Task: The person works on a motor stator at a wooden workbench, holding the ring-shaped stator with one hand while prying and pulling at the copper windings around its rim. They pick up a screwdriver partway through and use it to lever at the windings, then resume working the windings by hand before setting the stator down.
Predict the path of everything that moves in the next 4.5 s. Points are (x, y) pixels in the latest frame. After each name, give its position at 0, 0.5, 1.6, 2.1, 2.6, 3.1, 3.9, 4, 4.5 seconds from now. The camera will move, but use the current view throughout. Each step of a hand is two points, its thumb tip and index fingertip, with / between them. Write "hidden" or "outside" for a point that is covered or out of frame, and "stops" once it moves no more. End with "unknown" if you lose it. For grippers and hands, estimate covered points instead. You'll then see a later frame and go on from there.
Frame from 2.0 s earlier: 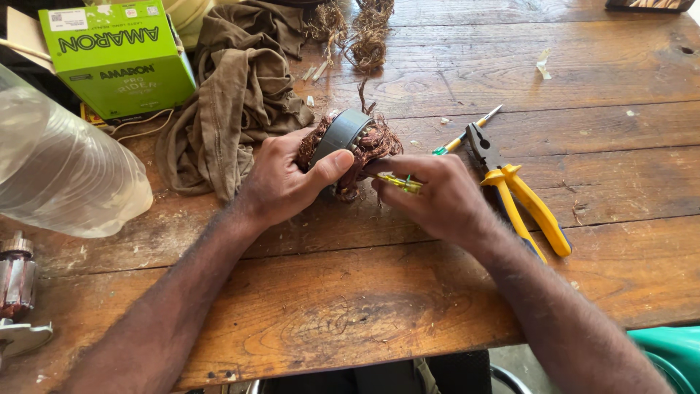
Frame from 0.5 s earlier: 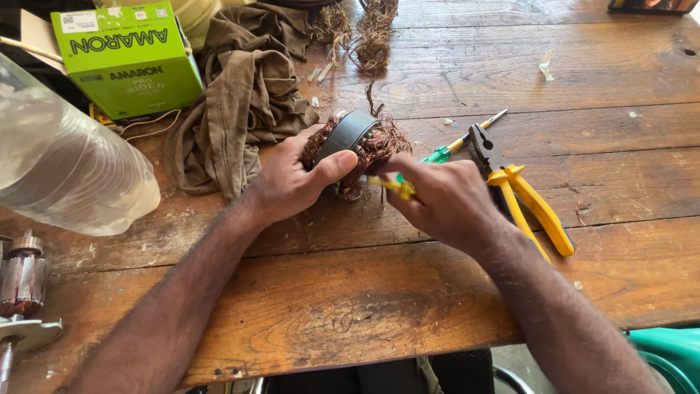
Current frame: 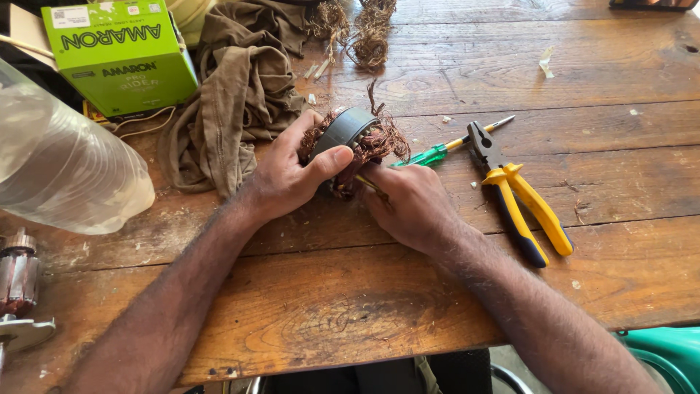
motor stator with copper windings: (350, 146) (348, 147) (336, 159) (339, 155) (332, 163) (335, 165) (333, 159) stops
small yellow screwdriver: (371, 185) (373, 175) (395, 190) (401, 185) (404, 191) (406, 191) (407, 191) (410, 186) (414, 189)
left hand: (344, 153)/(338, 137) (342, 160)/(332, 138) (326, 159)/(332, 137) (329, 156)/(333, 141) (304, 111)/(311, 118) (318, 142)/(325, 102) (344, 175)/(340, 107) (342, 169)/(340, 109) (339, 164)/(339, 110)
right hand: (363, 190)/(358, 172) (384, 183)/(378, 174) (369, 184)/(371, 120) (374, 179)/(371, 118) (375, 185)/(374, 132) (377, 187)/(376, 137) (375, 182)/(375, 138) (374, 180)/(382, 137) (377, 190)/(399, 184)

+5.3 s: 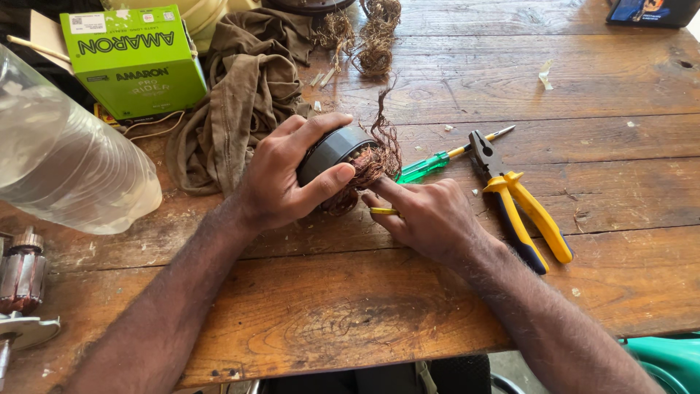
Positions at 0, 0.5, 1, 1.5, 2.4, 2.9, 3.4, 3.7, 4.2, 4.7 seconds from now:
small yellow screwdriver: (386, 211) (379, 205) (380, 202) (375, 199) stops
left hand: (348, 172)/(345, 117) (353, 168)/(347, 116) (352, 167)/(346, 115) (359, 165)/(349, 116) (359, 161)/(351, 113) (358, 176)/(355, 123) (356, 176)/(354, 115) (358, 176)/(356, 119) (360, 171)/(354, 121) (361, 162)/(356, 122)
right hand: (372, 210)/(366, 181) (377, 207)/(373, 179) (369, 204)/(378, 183) (366, 203)/(383, 183) (366, 187)/(377, 168) (369, 195)/(376, 179) (371, 197)/(375, 188) (368, 198)/(375, 179) (359, 197)/(381, 186) (367, 189)/(388, 192)

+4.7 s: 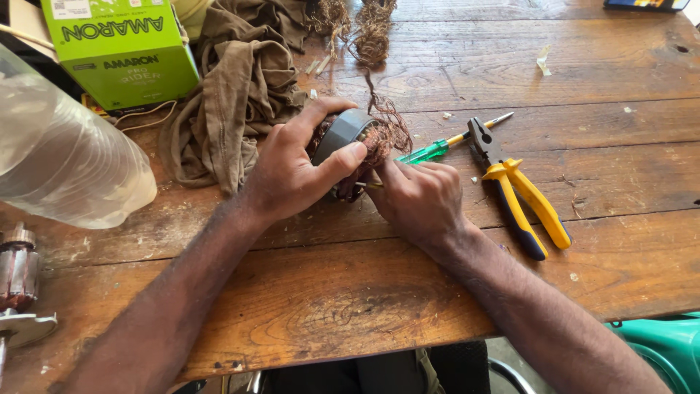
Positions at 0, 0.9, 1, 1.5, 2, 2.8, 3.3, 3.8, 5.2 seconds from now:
right hand: (364, 178)/(385, 180) (365, 186)/(374, 161) (366, 187)/(373, 161) (372, 185)/(388, 175) (375, 187)/(389, 175) (367, 183)/(376, 169) (366, 178)/(375, 168) (367, 179)/(376, 163) (368, 181)/(372, 159)

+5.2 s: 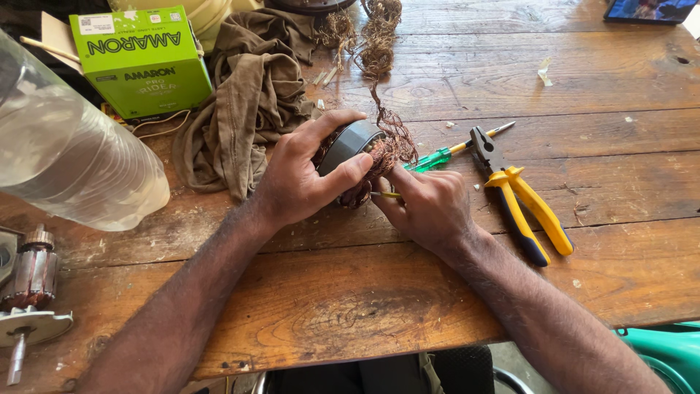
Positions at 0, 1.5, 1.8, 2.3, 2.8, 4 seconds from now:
small yellow screwdriver: (390, 195) (390, 195) (388, 194) (375, 197) (429, 192) (419, 193)
left hand: (364, 162)/(361, 117) (365, 163)/(361, 118) (366, 163)/(358, 116) (360, 159)/(358, 120) (356, 159)/(358, 120) (378, 163)/(368, 120)
right hand: (374, 188)/(377, 166) (374, 188)/(380, 170) (373, 191)/(380, 169) (371, 190)/(380, 175) (393, 181)/(404, 182) (397, 197)/(403, 189)

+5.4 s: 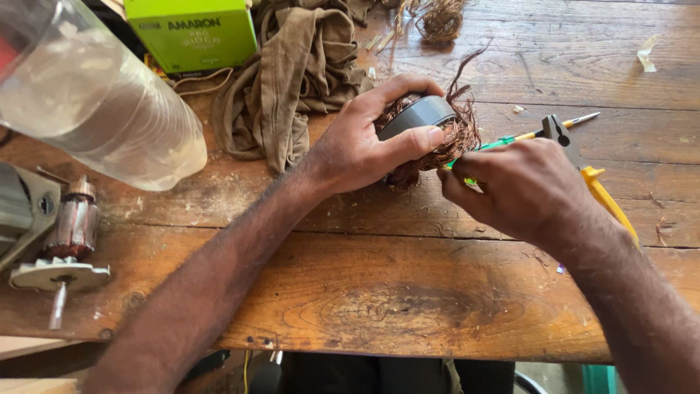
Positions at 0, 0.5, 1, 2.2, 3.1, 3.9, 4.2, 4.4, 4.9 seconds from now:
motor stator with copper windings: (422, 131) (424, 144) (424, 141) (422, 144) (426, 142) (416, 139) (415, 143) (414, 145) (416, 139)
small yellow screwdriver: (468, 181) (469, 196) (470, 193) (470, 191) hidden (471, 188) (465, 190) (463, 185) (479, 174)
left hand: (437, 139)/(440, 95) (439, 152)/(444, 117) (438, 147)/(445, 116) (436, 145)/(446, 110) (440, 143)/(449, 113) (424, 121)/(429, 96) (427, 132)/(431, 100) (432, 142)/(432, 104) (432, 177)/(458, 120)
right hand: (443, 180)/(458, 183) (440, 200)/(446, 202) (443, 196)/(448, 189) (435, 190)/(434, 183) (438, 190)/(445, 203) (432, 180)/(438, 186) (433, 184)/(443, 181) (440, 188)/(451, 184) (470, 176)/(480, 176)

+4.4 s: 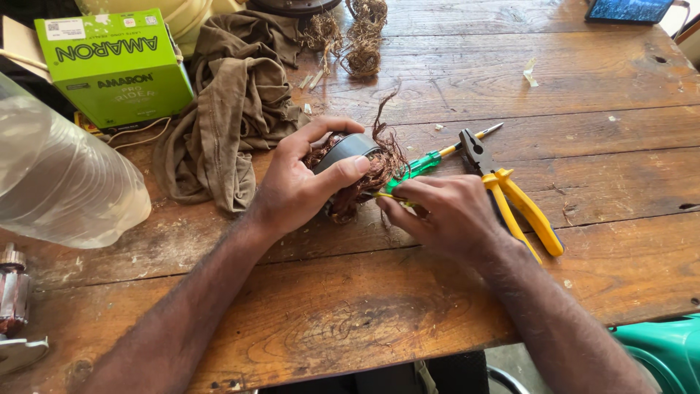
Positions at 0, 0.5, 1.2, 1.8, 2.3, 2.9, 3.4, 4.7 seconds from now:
motor stator with copper windings: (350, 171) (352, 165) (342, 162) (338, 156) (341, 159) (338, 159) (334, 156) (346, 149)
small yellow screwdriver: (400, 200) (412, 188) (415, 181) (432, 165) (429, 166) (427, 167) (422, 169) (390, 195)
left hand: (363, 166)/(360, 132) (372, 197)/(384, 144) (341, 180)/(360, 137) (348, 177)/(356, 128) (328, 164)/(358, 127) (346, 189)/(349, 127) (350, 183)/(345, 127) (370, 210)/(359, 120)
right hand: (381, 205)/(391, 201) (405, 191)/(413, 190) (412, 182)/(418, 181) (415, 161)/(420, 159) (413, 163)/(419, 159) (409, 166)/(420, 162) (406, 170)/(415, 166) (384, 199)/(395, 194)

